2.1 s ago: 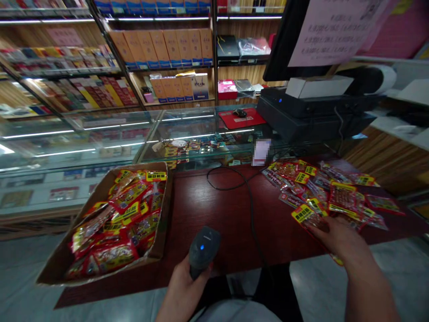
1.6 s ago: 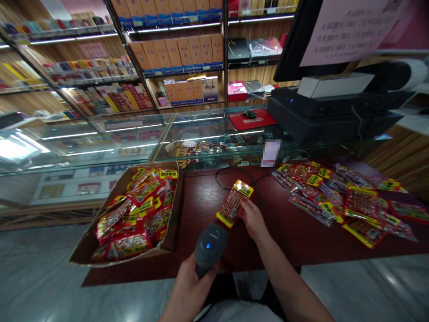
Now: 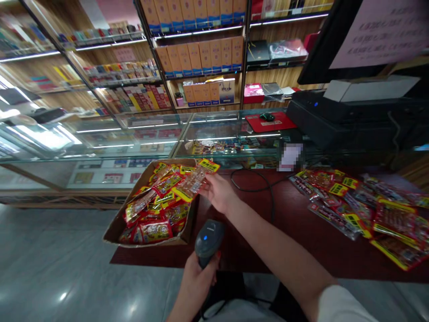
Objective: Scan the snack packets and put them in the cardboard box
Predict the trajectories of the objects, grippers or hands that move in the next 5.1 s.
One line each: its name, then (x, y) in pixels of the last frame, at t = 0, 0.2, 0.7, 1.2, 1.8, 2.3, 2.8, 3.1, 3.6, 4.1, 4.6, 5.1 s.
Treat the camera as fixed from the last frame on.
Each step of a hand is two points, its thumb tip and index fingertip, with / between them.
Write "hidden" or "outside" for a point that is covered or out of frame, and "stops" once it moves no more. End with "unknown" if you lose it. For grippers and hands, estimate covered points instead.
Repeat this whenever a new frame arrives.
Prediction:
dark gray barcode scanner: (208, 241) (208, 243) (226, 236) (227, 239) (225, 242) (229, 241) (229, 240) (232, 239) (230, 240) (215, 240) (216, 238) (236, 238)
yellow-ended snack stick packet: (196, 181) (164, 181) (160, 181) stops
slim clear snack packet: (333, 220) (333, 220) (320, 207) (303, 222) (259, 204) (264, 204) (264, 205) (264, 206) (263, 208) (223, 178) (170, 165) (170, 165)
left hand: (223, 251)/(216, 263) (221, 254)/(215, 265) (240, 249)/(231, 258) (238, 252)/(231, 261) (237, 257)/(230, 264) (240, 254)/(234, 263) (242, 252)/(234, 264) (245, 251)/(236, 262) (242, 252)/(233, 265) (227, 251)/(220, 262) (231, 247)/(222, 262) (249, 252)/(238, 262)
right hand: (203, 173)/(203, 173) (183, 171)/(181, 170) (323, 210)/(322, 201) (303, 225)/(302, 216) (261, 202)/(261, 199) (267, 203)/(267, 201) (270, 206)/(271, 204) (270, 206)/(270, 204) (267, 208)/(270, 206) (225, 174)/(228, 174) (262, 196)/(260, 192) (302, 197)/(302, 191)

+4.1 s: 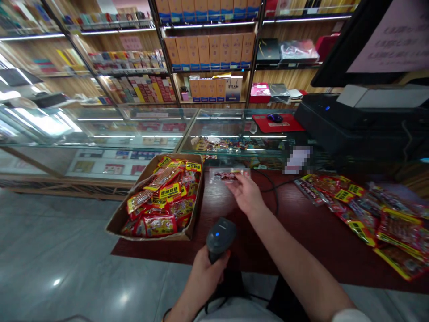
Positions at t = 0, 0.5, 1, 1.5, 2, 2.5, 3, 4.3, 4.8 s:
dark gray barcode scanner: (220, 238) (221, 236) (241, 238) (237, 238) (236, 241) (236, 243) (236, 244) (233, 238) (233, 239)
slim clear snack packet: (229, 176) (176, 159) (176, 159) (176, 159) (176, 159) (176, 159) (176, 159) hidden hidden
slim clear snack packet: (309, 192) (309, 192) (309, 192) (307, 193) (272, 212) (267, 216) (269, 217) hidden hidden
yellow-ended snack stick packet: hidden hidden hidden hidden (329, 184) (329, 184) (329, 184) (329, 184) (310, 200)
left hand: (233, 250)/(224, 260) (236, 246)/(226, 260) (255, 252)/(243, 261) (248, 250)/(239, 259) (245, 260)/(238, 265) (244, 259)/(238, 266) (242, 262)/(237, 267) (241, 253)/(235, 257) (244, 254)/(235, 259)
right hand: (234, 173)/(236, 172) (270, 198)/(267, 193) (307, 201)/(307, 195) (307, 197)/(314, 193) (279, 216)/(272, 205) (276, 220)/(265, 209) (277, 221)/(266, 210) (324, 202)/(333, 196) (322, 217)/(316, 212)

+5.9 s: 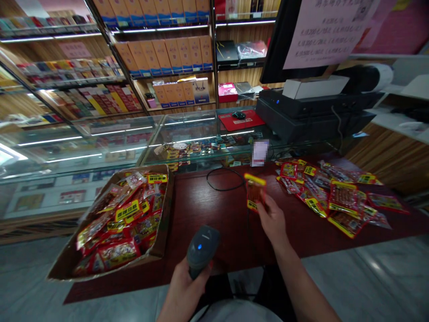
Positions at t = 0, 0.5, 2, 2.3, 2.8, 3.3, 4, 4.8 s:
dark gray barcode scanner: (202, 250) (204, 250) (181, 259) (182, 257) (213, 246) (207, 246) (204, 248) (202, 245)
yellow-ended snack stick packet: (254, 192) (234, 214) (142, 186) (109, 206) stops
slim clear snack packet: hidden hidden hidden hidden hidden hidden (293, 178) (229, 206)
small red snack pouch: (290, 170) (290, 170) (290, 170) (290, 170) (285, 170) (278, 190) stops
left hand: (213, 264)/(207, 271) (212, 265)/(208, 272) (192, 270)/(188, 278) (196, 265)/(189, 278) (224, 259)/(216, 268) (219, 257)/(210, 271) (215, 259)/(209, 268) (211, 259)/(207, 268)
right hand: (256, 203)/(252, 193) (246, 219)/(243, 203) (140, 195)/(148, 182) (186, 199)/(182, 191) (284, 181)/(289, 174) (289, 182)/(285, 178) (297, 168)/(292, 165) (240, 205)/(238, 203)

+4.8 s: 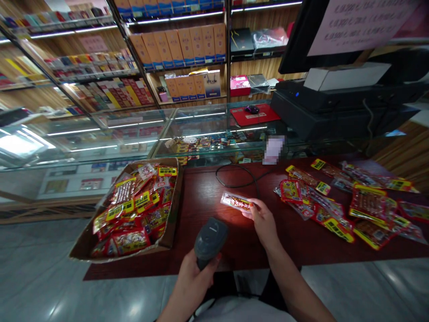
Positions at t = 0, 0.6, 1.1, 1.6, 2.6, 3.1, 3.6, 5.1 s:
dark gray barcode scanner: (210, 241) (194, 241) (189, 246) (216, 244) (220, 248) (222, 250) (205, 259) (224, 234)
slim clear snack packet: (238, 203) (221, 199) (131, 225) stops
small red snack pouch: (290, 191) (290, 191) (290, 191) (285, 188) (245, 196) (244, 199) (222, 209) (127, 241)
slim clear snack packet: (299, 206) (299, 206) (299, 206) (299, 206) (299, 206) (299, 206) (299, 206) (286, 202)
left hand: (219, 255)/(214, 263) (205, 250)/(200, 260) (204, 254)/(197, 267) (228, 256)/(218, 267) unknown
right hand: (250, 203)/(248, 201) (230, 200)/(230, 197) (185, 206)/(179, 197) (285, 192)/(293, 179) (250, 197)/(248, 198) (250, 198)/(245, 201) (227, 204)/(231, 189) (288, 217)/(285, 213)

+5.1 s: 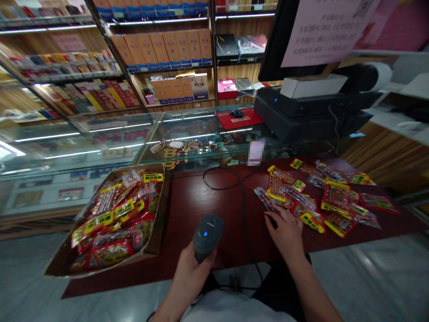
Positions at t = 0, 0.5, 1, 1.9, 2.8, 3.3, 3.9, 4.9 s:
dark gray barcode scanner: (208, 236) (206, 238) (202, 240) (204, 245) (205, 236) (201, 240) (189, 254) (204, 242)
slim clear snack packet: (267, 201) (263, 204) (232, 206) (231, 211) (230, 211) (229, 215) (199, 204) (125, 223)
left hand: (213, 249)/(210, 255) (214, 252)/(210, 256) (209, 255)/(207, 260) (207, 264)/(207, 266) (208, 250)/(211, 246) (204, 258)/(205, 259) (197, 269)/(195, 276) (216, 256)/(205, 275)
right hand: (269, 215)/(266, 212) (265, 209)/(264, 206) (234, 209)/(233, 206) (232, 212)/(232, 209) (233, 212)/(234, 209) (232, 215)/(231, 212) (198, 208)/(198, 202) (266, 207)/(270, 200)

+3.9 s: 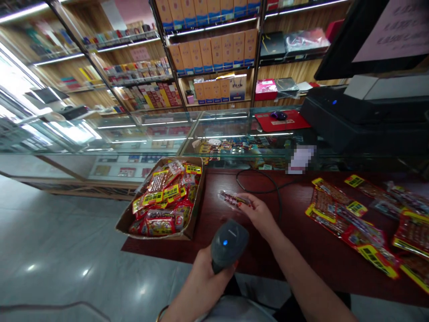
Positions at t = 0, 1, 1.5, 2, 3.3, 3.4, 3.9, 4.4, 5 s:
dark gray barcode scanner: (228, 245) (242, 239) (242, 241) (241, 241) (240, 239) (241, 239) (209, 233) (202, 233) (238, 233)
slim clear snack packet: (236, 200) (174, 201) stops
yellow-ended snack stick packet: (323, 205) (323, 205) (306, 214) (310, 219) (274, 209) (274, 211) (234, 185) (184, 176) (184, 176)
yellow-ended snack stick packet: hidden hidden hidden hidden (326, 225) (326, 225) (326, 225) (326, 225) (317, 220)
left hand: (235, 262)/(233, 268) (255, 256)/(243, 271) (251, 258)/(244, 267) (250, 259)/(242, 270) (248, 256)/(240, 265) (247, 255)/(239, 264) (224, 241)/(218, 259) (214, 240)/(212, 257) (251, 248)/(241, 263)
right hand: (237, 205)/(236, 199) (310, 222)/(316, 214) (296, 212)/(309, 193) (309, 207)/(310, 195) (290, 219)/(290, 217) (289, 220)/(290, 218) (247, 190)/(249, 188) (223, 195)/(227, 183) (321, 226)/(317, 210)

